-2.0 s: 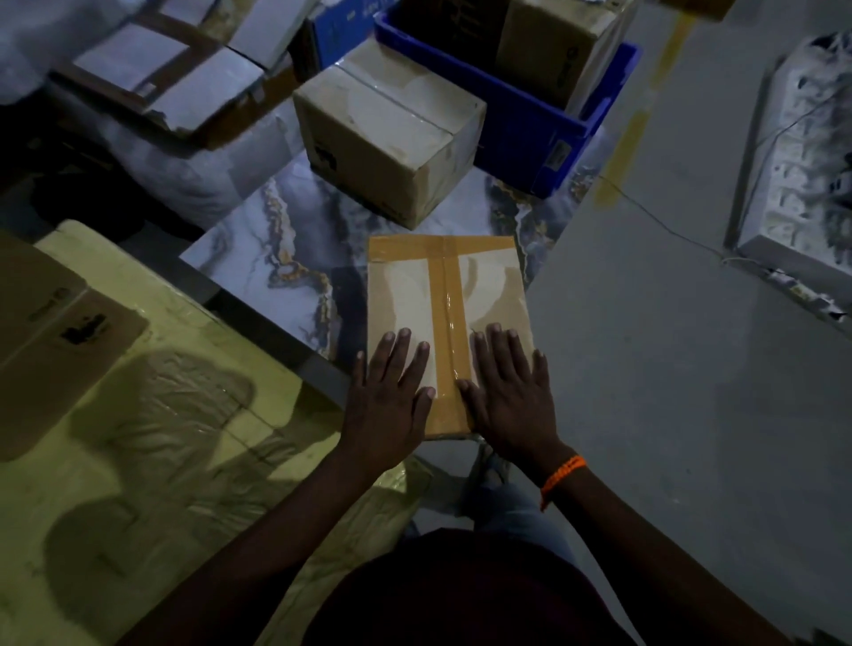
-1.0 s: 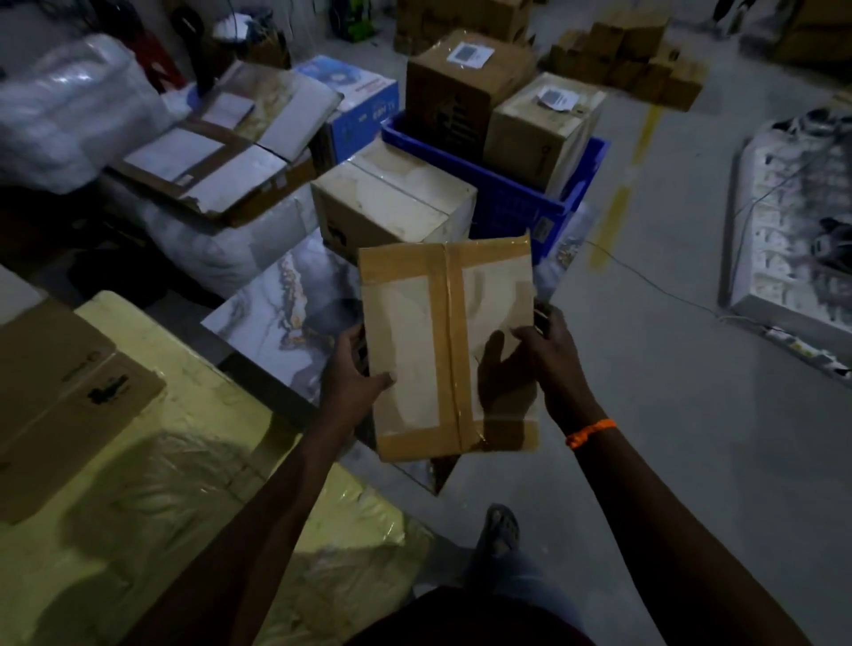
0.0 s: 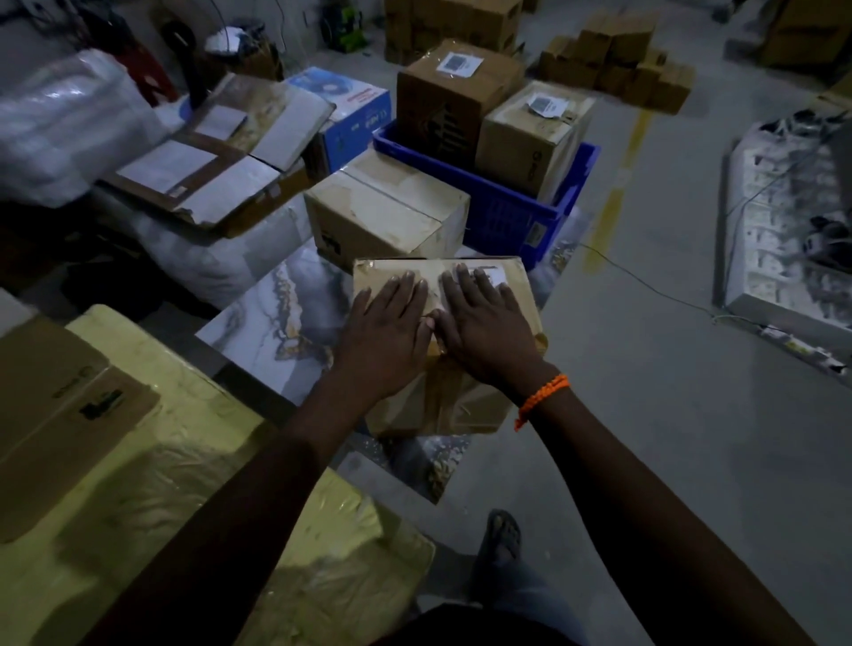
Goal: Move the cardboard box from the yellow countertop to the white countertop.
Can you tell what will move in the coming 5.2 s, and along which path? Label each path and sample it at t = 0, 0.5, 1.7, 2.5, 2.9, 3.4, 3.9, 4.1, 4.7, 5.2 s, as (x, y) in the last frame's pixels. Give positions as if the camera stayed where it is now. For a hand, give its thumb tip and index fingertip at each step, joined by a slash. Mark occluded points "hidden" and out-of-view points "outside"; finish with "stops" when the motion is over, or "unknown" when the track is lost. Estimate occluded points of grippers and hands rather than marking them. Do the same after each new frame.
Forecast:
cardboard box with brown tape and torn surface: (446, 344) (446, 347) (408, 332) (339, 353) (430, 357) (436, 352) stops
left hand: (426, 323)/(418, 288) (430, 334)/(417, 297) (469, 349)/(467, 310) (251, 354)/(222, 324) (357, 387)/(332, 359) (417, 347)/(411, 310) (419, 351)/(409, 318) (392, 348)/(370, 318) (386, 347)/(353, 310) (375, 350)/(344, 333)
right hand: (439, 310)/(451, 271) (445, 324)/(453, 285) (480, 348)/(490, 315) (427, 355)/(430, 354) (513, 350)/(518, 330) (427, 343)/(428, 304) (429, 342)/(429, 306) (451, 332)/(462, 293) (461, 327)/(486, 288) (489, 315)/(513, 302)

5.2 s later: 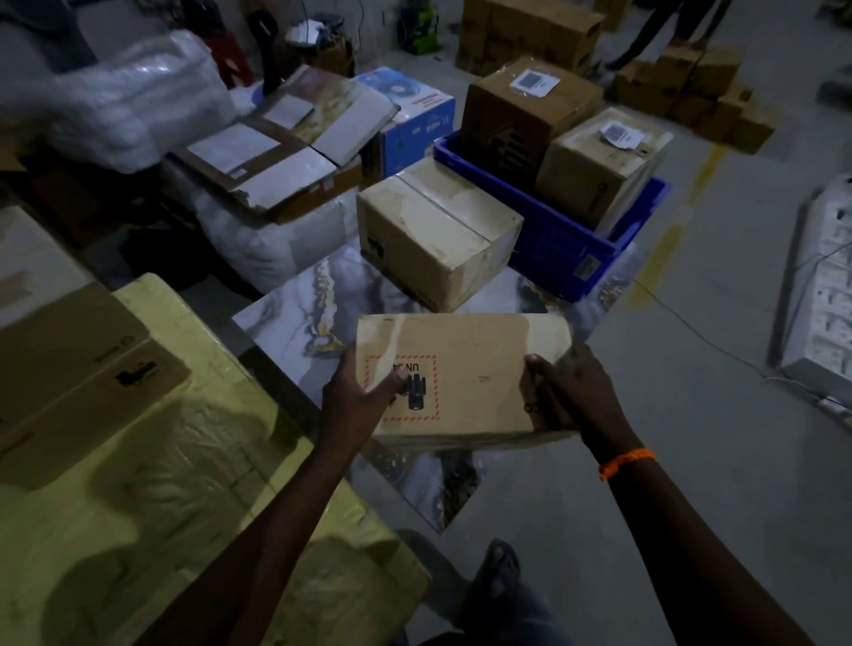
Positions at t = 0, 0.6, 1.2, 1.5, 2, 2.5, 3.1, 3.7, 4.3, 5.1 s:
cardboard box with brown tape and torn surface: (466, 380) (472, 412) (471, 421) (469, 418) (469, 419) (465, 420) (478, 404) (472, 386) stops
left hand: (404, 370)/(375, 346) (387, 423)/(366, 411) (447, 409)/(440, 371) (449, 409)/(444, 375) (422, 456)/(416, 413) (422, 444)/(397, 395) (385, 347)/(390, 344) (386, 392)/(363, 372) (455, 371)/(452, 331) (415, 373)/(400, 343)
right hand: (529, 352)/(556, 340) (579, 431)/(580, 446) (467, 406)/(485, 364) (461, 403)/(470, 365) (497, 464)/(507, 421) (507, 455)/(529, 413) (565, 372)/(575, 369) (559, 396)/(590, 384) (464, 372)/(474, 334) (525, 378)/(558, 341)

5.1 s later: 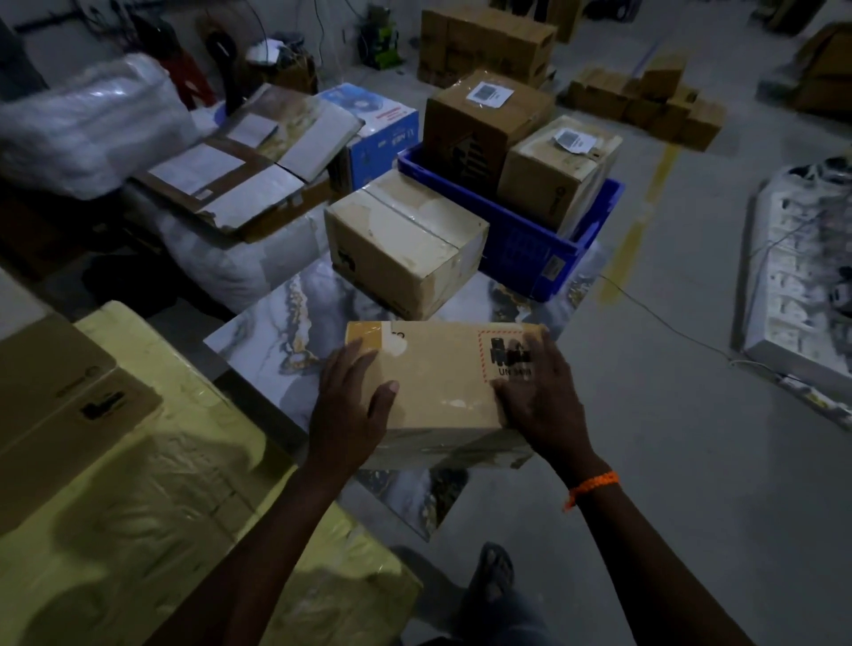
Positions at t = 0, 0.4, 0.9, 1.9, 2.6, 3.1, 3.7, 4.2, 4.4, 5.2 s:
cardboard box with brown tape and torn surface: (446, 392) (445, 391) (428, 424) (400, 394) (330, 330) (310, 295) (313, 294) (329, 292) (324, 291) (331, 288)
PICO cardboard box with clear tape: (37, 360) (37, 360) (37, 360) (37, 360) (37, 360) (37, 360) (37, 360) (37, 360) (37, 360) outside
left hand: (390, 382)/(373, 353) (361, 422)/(345, 432) (368, 376)/(344, 341) (371, 433)/(325, 427) (350, 403)/(307, 363) (332, 359)/(295, 325) (321, 350)/(323, 334) (344, 353)/(346, 333) (334, 354)/(339, 331) outside
right hand: (498, 379)/(527, 340) (525, 415)/(531, 401) (501, 421)/(518, 401) (480, 423)/(474, 379) (405, 360)/(395, 341) (375, 332)/(358, 298) (382, 299)/(394, 282) (415, 301)/(411, 293) (411, 304)/(406, 296) (30, 356)/(60, 329)

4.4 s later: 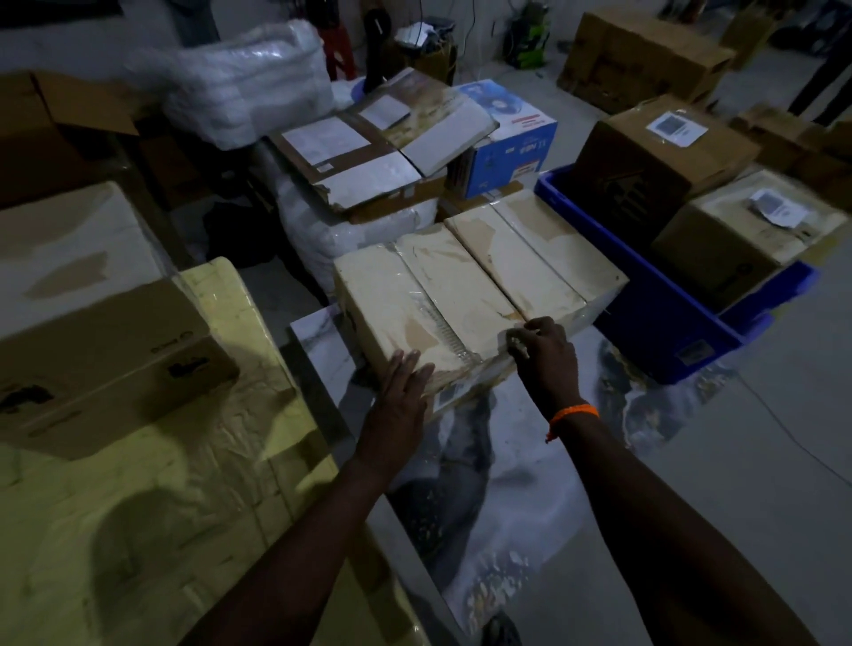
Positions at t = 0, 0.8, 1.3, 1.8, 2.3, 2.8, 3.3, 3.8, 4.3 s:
PICO cardboard box with clear tape: (83, 298) outside outside (166, 424) (575, 588) (600, 582) (568, 553) (582, 560) (625, 550)
left hand: (422, 394)/(432, 367) outside outside outside outside (469, 603)/(445, 615) (452, 539)/(425, 503) (486, 480)/(477, 467) (485, 486)/(473, 481)
right hand: (517, 355)/(514, 344) (137, 318)/(170, 294) (126, 290)/(149, 295) (363, 476)/(391, 444) (685, 599)/(677, 568) (675, 588)/(676, 555) (651, 530)/(665, 516) (648, 471)/(655, 488) (789, 578)/(749, 557)

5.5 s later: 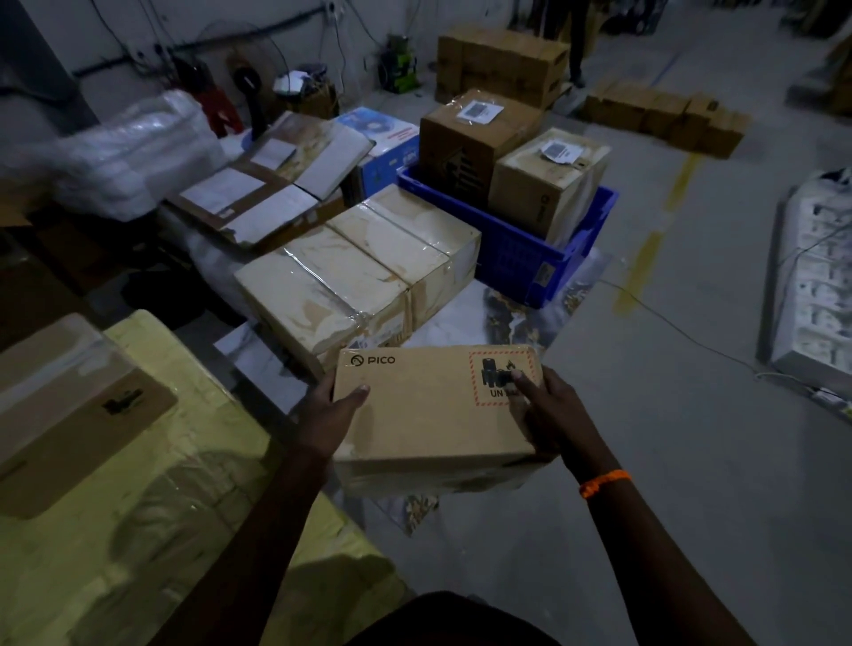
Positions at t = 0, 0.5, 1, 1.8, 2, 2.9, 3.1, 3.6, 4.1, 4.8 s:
PICO cardboard box with clear tape: (443, 417) (460, 409) (450, 452) (449, 450) (458, 441) (458, 423) (462, 425) (451, 418) (438, 391) (454, 374)
left hand: (367, 386)/(361, 369) (354, 401)/(352, 410) (363, 505)/(353, 478) (369, 421)/(363, 413) (373, 402)/(359, 402) (369, 437)/(354, 447) (381, 421)/(363, 395) (483, 448)/(483, 404) (429, 379)/(422, 342) (387, 379)/(376, 372)
right hand: (516, 368)/(520, 367) (571, 389)/(567, 415) (548, 482)/(554, 486) (510, 406)/(518, 400) (515, 384)/(525, 377) (567, 431)/(548, 431) (587, 429)/(558, 423) (565, 452)/(533, 475) (601, 401)/(552, 416) (546, 394)/(541, 377)

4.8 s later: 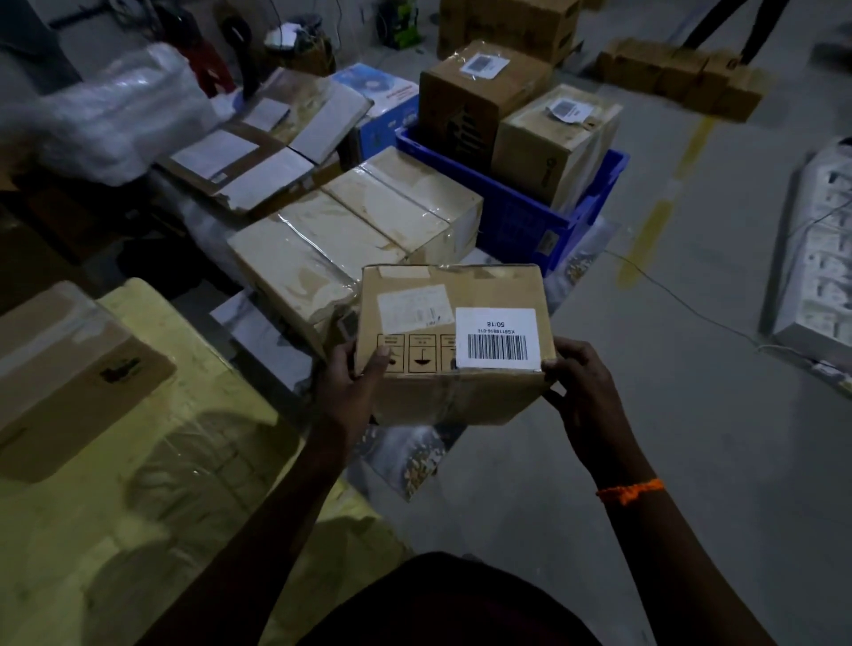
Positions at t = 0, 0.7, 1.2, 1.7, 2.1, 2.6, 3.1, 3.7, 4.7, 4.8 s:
PICO cardboard box with clear tape: (453, 344) (466, 332) (468, 373) (457, 397) (459, 397) (481, 325) (463, 354) stops
left hand: (383, 349)/(372, 342) (397, 305)/(396, 274) (361, 332)/(386, 341) (331, 375)/(376, 405) (385, 304)/(410, 338) (383, 294)/(406, 297) (369, 346)/(367, 338) (446, 333)/(448, 303) (403, 381)/(396, 330) (387, 385)/(357, 336)
right hand: (546, 365)/(541, 347) (543, 260)/(534, 271) (593, 361)/(554, 373) (551, 408)/(526, 423) (546, 338)/(530, 344) (600, 329)/(570, 327) (566, 374)/(549, 370) (482, 336)/(489, 312) (512, 399)/(533, 348) (522, 411)/(572, 360)

